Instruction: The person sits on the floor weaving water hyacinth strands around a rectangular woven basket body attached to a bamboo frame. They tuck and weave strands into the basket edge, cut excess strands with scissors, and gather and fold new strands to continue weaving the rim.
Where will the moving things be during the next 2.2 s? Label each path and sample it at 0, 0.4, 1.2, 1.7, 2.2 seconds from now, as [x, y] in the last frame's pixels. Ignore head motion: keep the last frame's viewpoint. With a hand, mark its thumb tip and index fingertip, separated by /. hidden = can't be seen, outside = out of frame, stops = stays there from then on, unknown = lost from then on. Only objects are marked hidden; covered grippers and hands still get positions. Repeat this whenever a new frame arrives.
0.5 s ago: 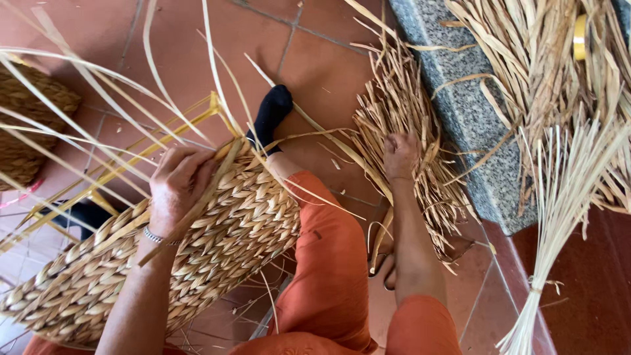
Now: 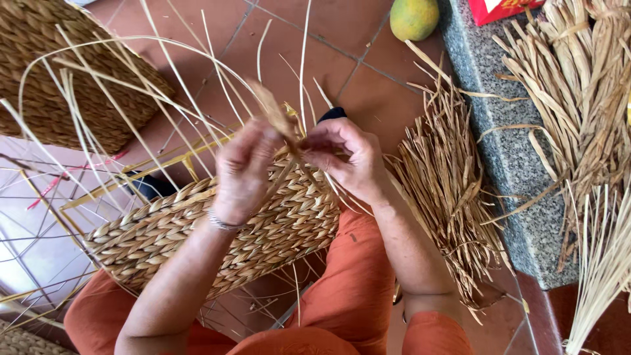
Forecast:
dried water hyacinth strand: [277, 116] [177, 81] [341, 128] [347, 144] [244, 146]
left hand: [274, 133]/[284, 124] [133, 127]/[147, 113] [289, 149]/[284, 150] [299, 169]/[300, 138] [271, 133]/[275, 134]
right hand: [315, 153]/[318, 137] [328, 124]/[322, 121] [375, 120]/[381, 109] [387, 131]/[400, 112] [300, 142]/[292, 127]

